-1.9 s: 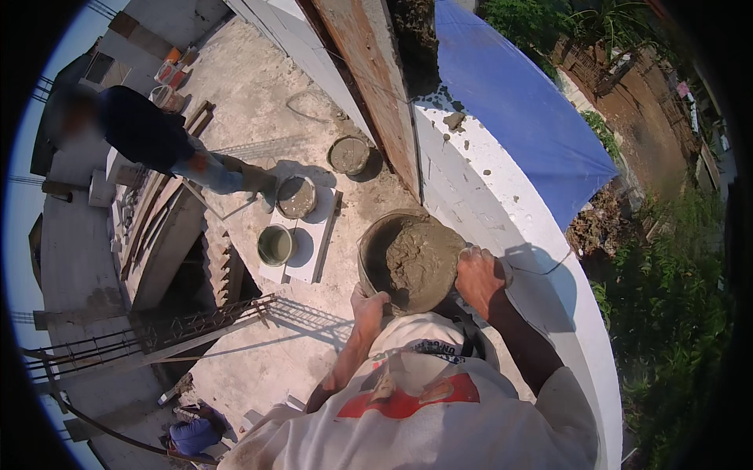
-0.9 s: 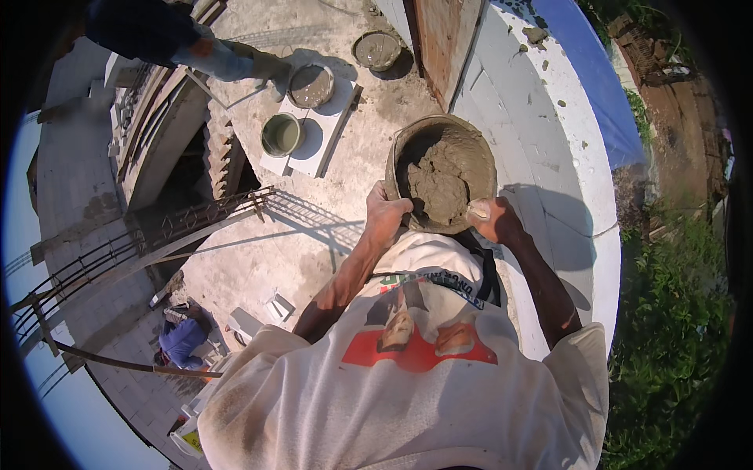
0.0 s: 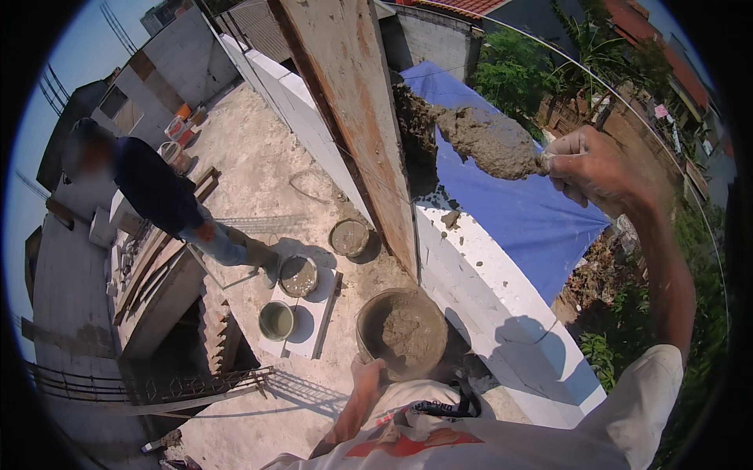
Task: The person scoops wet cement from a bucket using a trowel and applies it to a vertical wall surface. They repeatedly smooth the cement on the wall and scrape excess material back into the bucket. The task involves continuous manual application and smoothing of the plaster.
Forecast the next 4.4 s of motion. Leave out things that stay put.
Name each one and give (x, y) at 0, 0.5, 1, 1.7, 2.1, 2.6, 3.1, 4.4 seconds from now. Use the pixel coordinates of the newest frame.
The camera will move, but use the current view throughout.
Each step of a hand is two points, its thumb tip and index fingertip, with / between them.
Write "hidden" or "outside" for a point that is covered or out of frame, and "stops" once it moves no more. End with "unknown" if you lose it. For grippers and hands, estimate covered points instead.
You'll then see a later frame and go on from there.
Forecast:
cement bucket: (402, 334) (403, 338) (403, 333) (400, 315) (393, 312) (386, 300) (364, 321) (385, 294)
wooden-handled trowel: (504, 149) (472, 155) (441, 161) (417, 316) (405, 330) (439, 279) (484, 74) (418, 304)
left hand: (385, 363)/(381, 350) (384, 364)/(381, 354) (378, 348)/(371, 341) (374, 325)/(369, 309) (364, 322)/(359, 306) (360, 316)/(353, 305) (338, 338)/(334, 335) (361, 302)/(349, 292)
right hand: (554, 169)/(563, 184) (385, 56)/(393, 61) (456, 232)/(463, 212) (434, 332)/(433, 321) (426, 343)/(429, 328) (478, 310)/(478, 296) (535, 91)/(543, 107) (434, 323)/(437, 311)

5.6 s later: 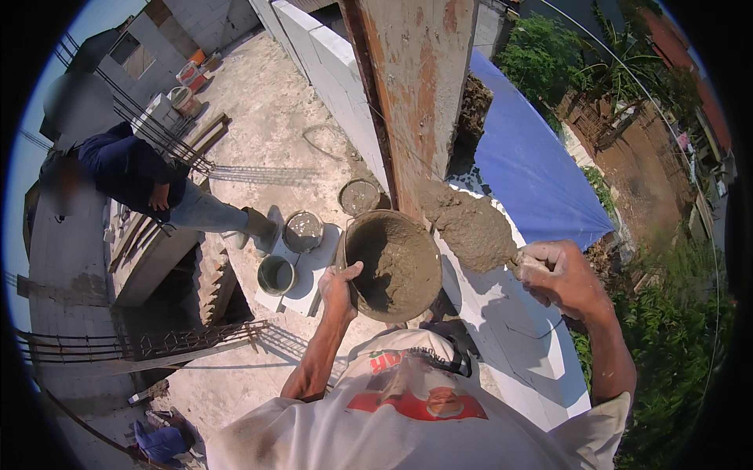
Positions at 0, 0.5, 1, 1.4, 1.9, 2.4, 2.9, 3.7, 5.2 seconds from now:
cement bucket: (389, 266) (363, 297) (385, 284) (398, 266) (401, 267) (395, 267) (396, 248) (361, 289) (372, 291)
wooden-handled trowel: (480, 235) (527, 48) (451, 27) (490, 136) (432, 259) (404, 294) (403, 275) (529, 56) (468, 52)
left hand: (359, 263)/(356, 261) (340, 299)/(331, 297) (358, 296)/(352, 289) (370, 274)/(359, 268) (376, 271)/(362, 262) (365, 277)/(349, 266) (349, 244)/(352, 237) (337, 295)/(326, 289) (345, 299)/(336, 295)
right hand: (526, 279)/(523, 280) (567, 75)/(573, 92) (470, 46)/(471, 54) (497, 200)/(493, 192) (439, 287)/(442, 278) (422, 303)/(425, 291) (437, 307)/(438, 295) (571, 87)/(574, 104) (498, 75)/(507, 88)

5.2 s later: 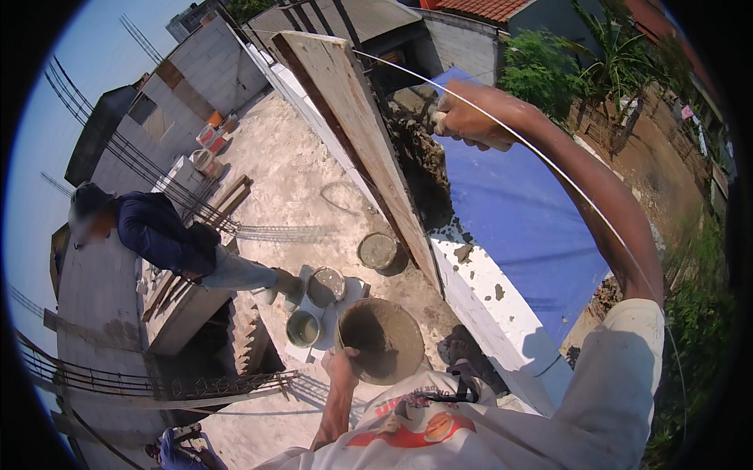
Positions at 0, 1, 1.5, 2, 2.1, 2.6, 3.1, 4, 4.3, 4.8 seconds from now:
cement bucket: (380, 341) (398, 319) (395, 325) (387, 312) (389, 308) (397, 316) (379, 343) (395, 307) (393, 311) (389, 312)
wooden-handled trowel: (415, 109) (433, 298) (424, 340) (402, 334) (399, 331) (464, 279) (423, 77) (445, 291) (412, 309) (431, 328)
left hand: (354, 350)/(346, 346) (377, 325)/(362, 320) (373, 333)/(354, 325) (358, 310)/(348, 312) (351, 306)/(352, 304) (366, 323)/(360, 318) (354, 352)/(346, 348) (369, 315)/(360, 308) (362, 317)/(349, 307) (368, 334)/(347, 329)
right hand: (448, 124)/(461, 134) (449, 324)/(450, 313) (440, 346)/(444, 340) (424, 360)/(428, 351) (426, 360)/(431, 354) (503, 329)/(513, 337) (461, 97)/(470, 112) (462, 335)/(471, 313) (432, 341)/(426, 325) (441, 340)/(446, 323)

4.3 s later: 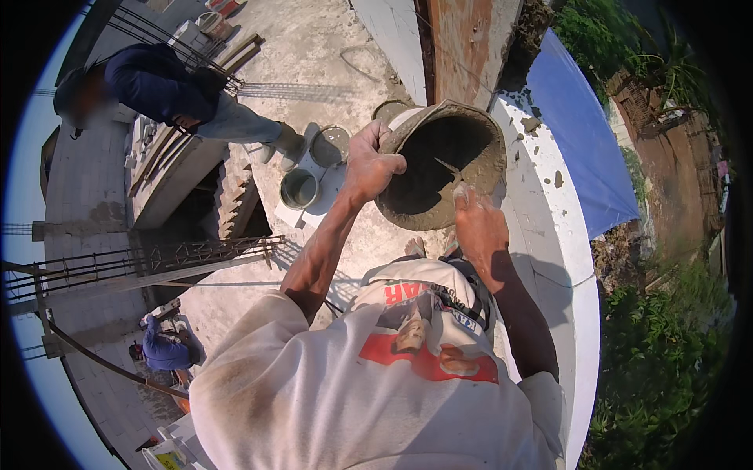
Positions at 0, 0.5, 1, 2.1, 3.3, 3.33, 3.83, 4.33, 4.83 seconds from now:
cement bucket: (441, 164) (439, 162) (445, 161) (389, 205) (437, 150) (435, 150) (424, 145) (415, 143) (420, 141)
wooden-handled trowel: (452, 173) (467, 200) (435, 200) (616, 44) (522, 135) (503, 151) (434, 160) (445, 154) (458, 188)
left hand: (401, 163)/(388, 148) (405, 185)/(383, 173) (398, 172)/(378, 159) (362, 207)/(351, 202) (401, 151)/(384, 143) (401, 152)/(384, 142) (380, 147)/(360, 135) (376, 156)/(356, 145) (386, 178)/(360, 171)
right hand: (465, 215)/(462, 195) (477, 217)/(484, 200) (446, 230)/(452, 215) (665, 113)/(647, 110) (517, 205)/(530, 182) (509, 208)/(520, 186) (458, 199)/(457, 180) (459, 189)/(458, 171) (461, 202)/(466, 185)

